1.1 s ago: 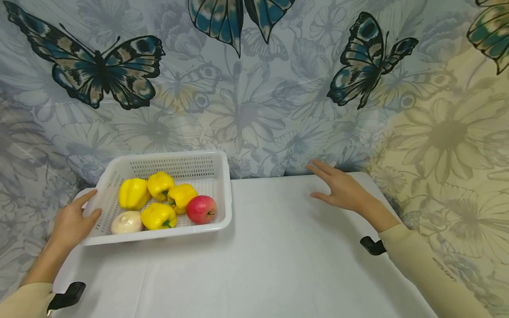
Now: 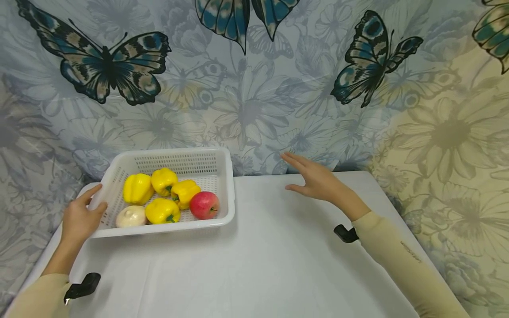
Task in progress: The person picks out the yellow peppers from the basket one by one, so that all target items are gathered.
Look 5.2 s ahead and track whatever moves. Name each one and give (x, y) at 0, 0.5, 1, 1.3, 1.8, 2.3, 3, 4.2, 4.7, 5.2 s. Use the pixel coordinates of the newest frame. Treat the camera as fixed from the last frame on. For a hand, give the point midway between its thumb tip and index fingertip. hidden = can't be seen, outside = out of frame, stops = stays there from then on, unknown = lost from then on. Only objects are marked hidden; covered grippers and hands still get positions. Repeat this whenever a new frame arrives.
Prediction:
right hand: (291, 173) (279, 164) (263, 162) (252, 163) (230, 168) (209, 177) (183, 200) (179, 202) (184, 195) (186, 193)

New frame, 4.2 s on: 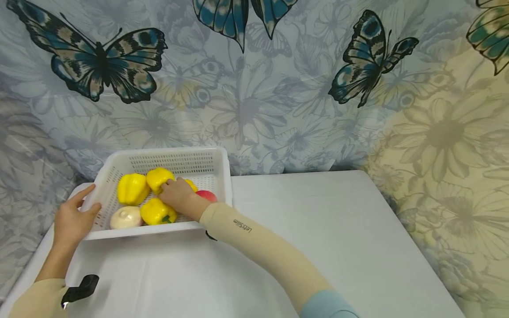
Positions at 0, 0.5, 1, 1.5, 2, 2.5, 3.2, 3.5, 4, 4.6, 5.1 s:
yellow bell pepper: (184, 193) (186, 192) (183, 195) (176, 192) (175, 187) (183, 182) (205, 171) (217, 169) (241, 166) (254, 173) (255, 182)
right hand: (175, 202) (181, 195) (182, 194) (174, 195) (174, 189) (186, 183) (207, 173) (219, 169) (243, 167) (258, 174) (260, 181)

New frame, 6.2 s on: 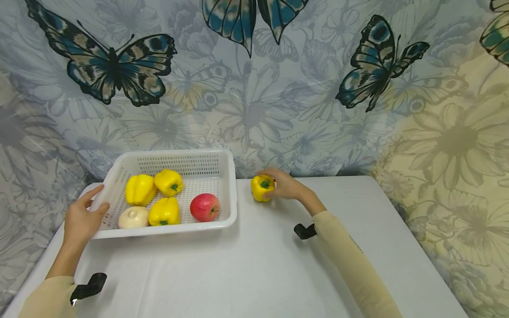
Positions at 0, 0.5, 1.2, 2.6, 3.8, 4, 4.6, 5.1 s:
right hand: (267, 186) (263, 177) (245, 175) (178, 210) (158, 220) (162, 217) (161, 215) (166, 209)

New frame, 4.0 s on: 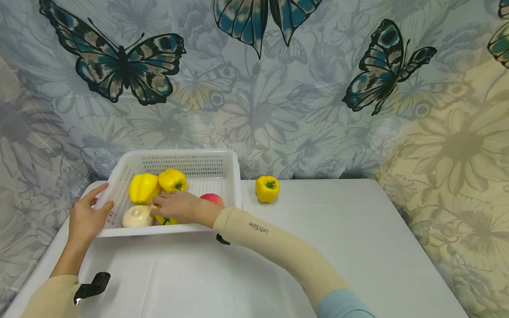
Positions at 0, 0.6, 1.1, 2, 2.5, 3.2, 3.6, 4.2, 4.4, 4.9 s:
yellow bell pepper: (165, 215) (167, 211) (170, 205) (192, 186) (210, 175) (246, 161) (270, 160) (292, 164) (296, 167) (299, 180)
right hand: (166, 217) (166, 214) (171, 208) (193, 189) (211, 179) (248, 163) (272, 161) (295, 165) (299, 167) (302, 179)

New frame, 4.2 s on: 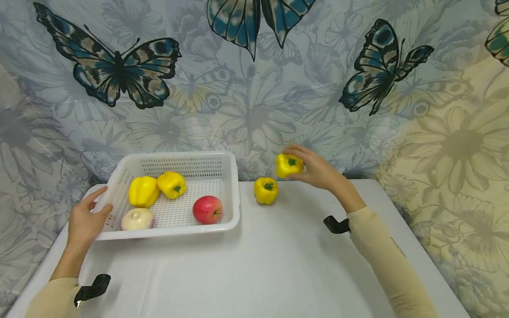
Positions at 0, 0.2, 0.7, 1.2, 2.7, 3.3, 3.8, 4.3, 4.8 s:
yellow bell pepper: (289, 165) (293, 168) (297, 181) (295, 187) stops
right hand: (293, 166) (296, 168) (300, 180) (299, 185) (300, 185) (300, 177) (296, 167) (287, 155) (263, 153)

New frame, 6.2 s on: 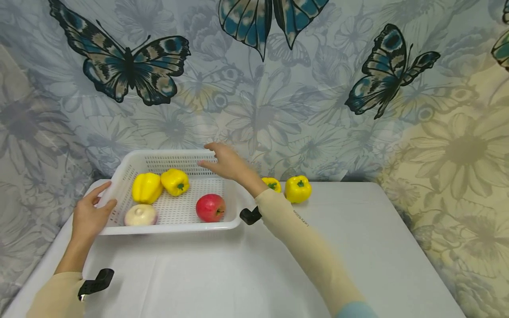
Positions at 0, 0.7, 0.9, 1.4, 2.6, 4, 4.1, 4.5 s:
yellow bell pepper: (175, 182) (175, 182) (175, 182) (174, 182) (181, 175) (176, 171) (177, 171) (179, 175)
right hand: (208, 155) (189, 163) (190, 169) (183, 179) (188, 173) (180, 167) (180, 167) (182, 174)

